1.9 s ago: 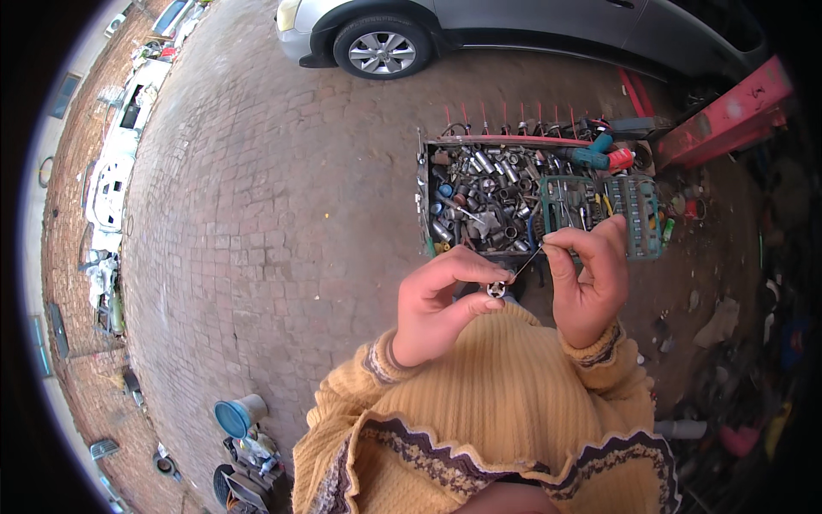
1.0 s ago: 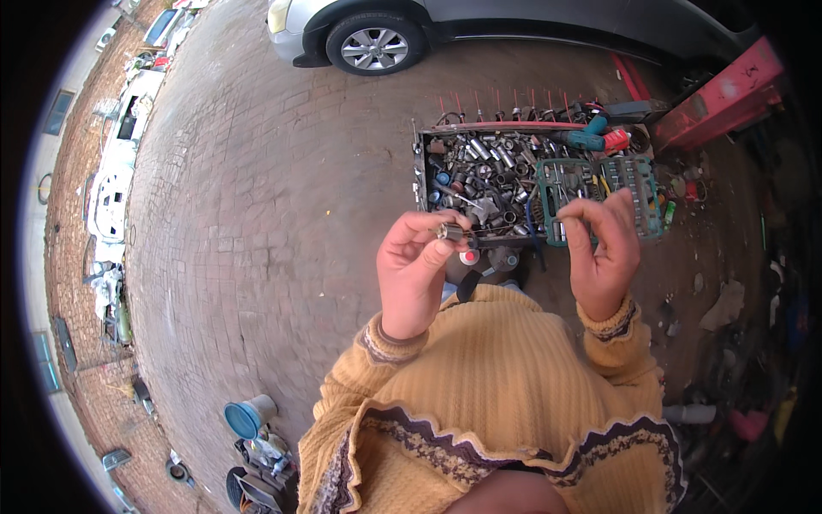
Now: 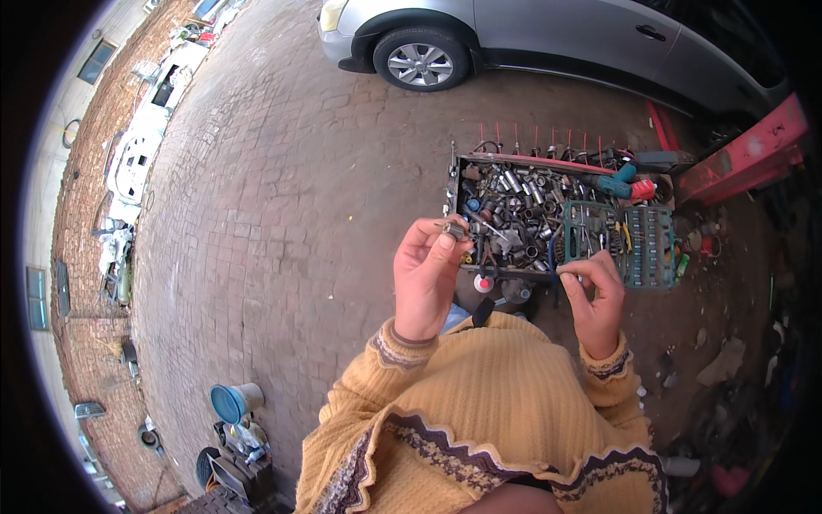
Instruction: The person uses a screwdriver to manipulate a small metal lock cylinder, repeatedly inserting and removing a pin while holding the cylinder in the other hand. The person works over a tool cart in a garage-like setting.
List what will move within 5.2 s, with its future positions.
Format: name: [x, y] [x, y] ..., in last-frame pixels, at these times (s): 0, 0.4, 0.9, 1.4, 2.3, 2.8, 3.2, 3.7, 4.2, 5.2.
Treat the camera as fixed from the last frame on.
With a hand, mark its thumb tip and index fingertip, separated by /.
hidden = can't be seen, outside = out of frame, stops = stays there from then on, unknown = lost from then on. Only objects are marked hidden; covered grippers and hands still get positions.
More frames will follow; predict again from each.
small metal lock cylinder: [455, 231] [498, 256] [498, 267] [482, 248] [467, 232] [484, 263] [458, 228] [466, 240] [469, 246] [472, 244]
thin wire pin: [520, 257] [517, 265] [512, 278] [511, 273] [494, 293] [551, 240] [525, 258] [485, 256] [488, 263] [497, 266]
left hand: [449, 240]/[448, 230] [500, 271]/[492, 248] [508, 283]/[492, 264] [482, 258]/[479, 245] [470, 241]/[464, 232] [483, 272]/[485, 254] [446, 235]/[458, 220] [449, 243]/[465, 231] [447, 244]/[468, 237] [452, 243]/[473, 237]
right hand: [568, 272]/[569, 261] [527, 282]/[535, 233] [523, 281]/[525, 276] [534, 279]/[536, 277] [516, 318]/[513, 313] [607, 213]/[605, 213] [573, 254]/[571, 256] [569, 257]/[569, 231] [522, 270]/[533, 245] [522, 271]/[529, 262]

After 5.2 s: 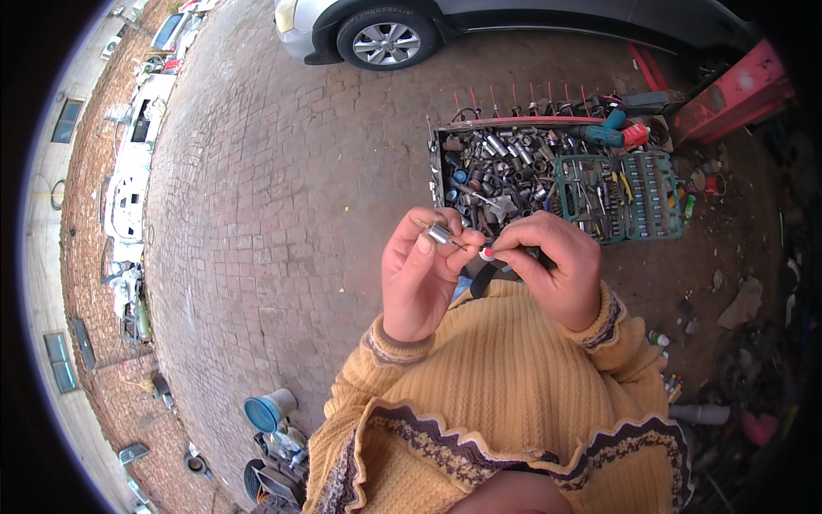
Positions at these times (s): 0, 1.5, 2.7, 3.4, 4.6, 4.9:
small metal lock cylinder: [439, 234] [453, 236] [485, 239] [454, 212] [477, 226] [494, 248]
thin wire pin: [473, 251] [493, 258] [523, 249] [492, 270] [508, 265] hidden
left hand: [417, 237]/[440, 225] [449, 246]/[453, 221] [480, 246]/[481, 227] [451, 218]/[446, 199] [469, 234]/[469, 216] [488, 254]/[494, 234]
right hand: [502, 252]/[506, 242] [514, 260]/[518, 256] [553, 248]/[556, 244] [519, 317]/[523, 308] [533, 303]/[531, 297] [602, 216]/[602, 217]

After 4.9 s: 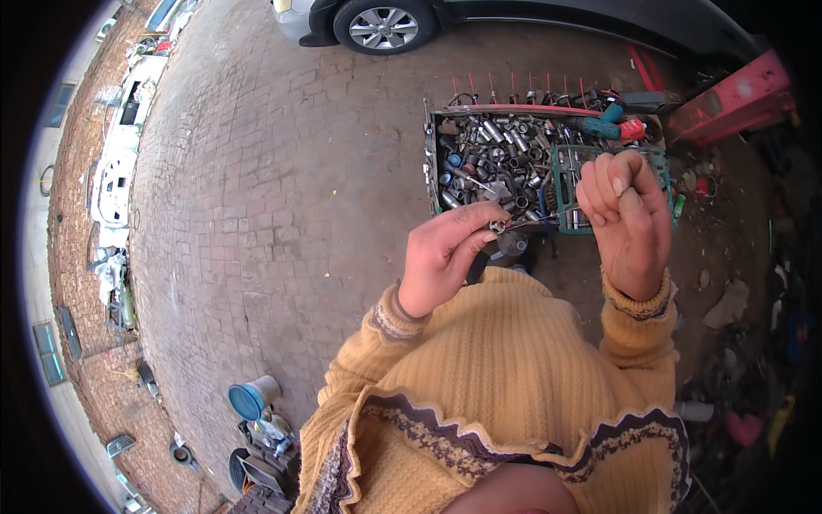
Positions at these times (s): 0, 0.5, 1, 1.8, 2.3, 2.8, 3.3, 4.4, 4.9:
small metal lock cylinder: [497, 226] [492, 209] [500, 225] [468, 223] [472, 214] [491, 221] [509, 223] [503, 264] [506, 269]
left hand: [491, 233]/[498, 213] [484, 222]/[483, 202] [489, 230]/[494, 215] [460, 228]/[472, 209] [458, 215]/[475, 202] [481, 222]/[492, 207] [504, 227]/[516, 201] [497, 276]/[523, 251] [501, 277]/[530, 255]
right hand: [613, 195]/[613, 196] [597, 227]/[594, 225] [642, 177]/[638, 180] [630, 170]/[624, 167] [606, 177]/[606, 175] [593, 184]/[596, 174] [600, 179]/[601, 170] [527, 267]/[529, 259] [522, 267]/[527, 255]

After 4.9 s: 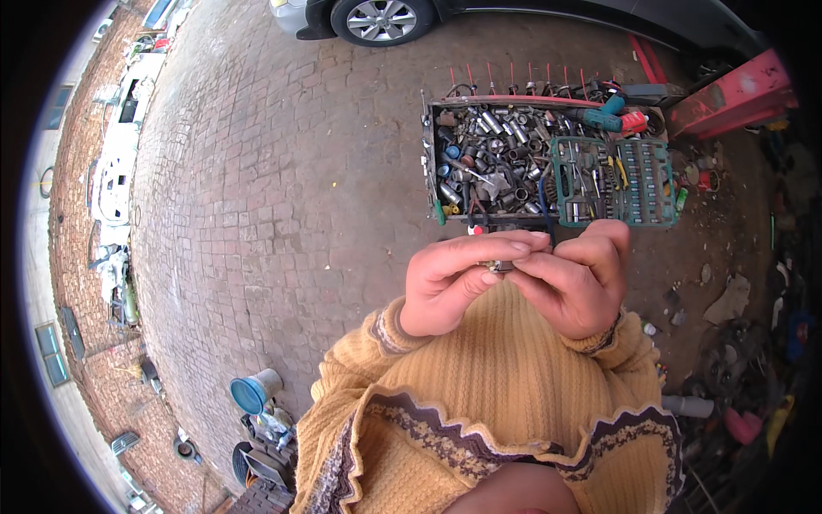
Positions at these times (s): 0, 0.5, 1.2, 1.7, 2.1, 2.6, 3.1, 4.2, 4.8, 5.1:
small metal lock cylinder: [498, 266] [475, 239] [484, 239] [481, 232] [481, 245] [488, 265] [485, 266] [474, 263] [473, 257] [472, 250]
black and yellow screwdriver: hidden hidden hidden [598, 215] [652, 221] [588, 278] [583, 286] [566, 290] [562, 282] [566, 280]
left hand: [494, 274]/[523, 252] [467, 255]/[481, 214] [476, 251]/[493, 217] [475, 244]/[489, 213] [483, 262]/[495, 222] [485, 266]/[501, 243] [474, 261]/[481, 237] [473, 267]/[456, 269] [471, 261]/[457, 263] [467, 252]/[460, 258]
right hand: [517, 263]/[520, 252] [592, 197]/[595, 193] [585, 206]/[592, 202] [605, 204]/[602, 204] [648, 236]/[645, 224] [596, 293]/[595, 260] [583, 303]/[601, 271] [566, 300]/[580, 276] [567, 294]/[572, 268] [569, 292]/[580, 266]

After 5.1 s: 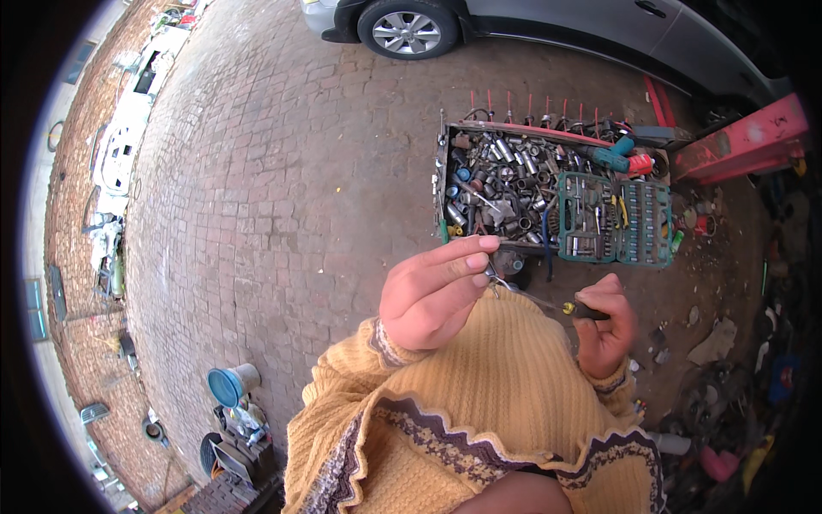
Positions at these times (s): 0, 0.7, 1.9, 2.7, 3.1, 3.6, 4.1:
small metal lock cylinder: [489, 272] [486, 273] [490, 282] [483, 288] [487, 278] [497, 261] [493, 254]
black and yellow screwdriver: [568, 308] [554, 301] [566, 306] [572, 303] [567, 305] [573, 293] [575, 288]
left hand: [483, 273]/[479, 279] [482, 273]/[476, 277] [466, 283]/[470, 285] [488, 305]/[461, 275] [490, 299]/[466, 265] [499, 279]/[482, 255] [497, 271]/[478, 249]
right hand: [570, 320]/[582, 296] [561, 319]/[557, 298] [573, 317]/[571, 297] [574, 315]/[580, 290] [569, 313]/[579, 289] [575, 304]/[586, 280] [577, 301]/[588, 275]

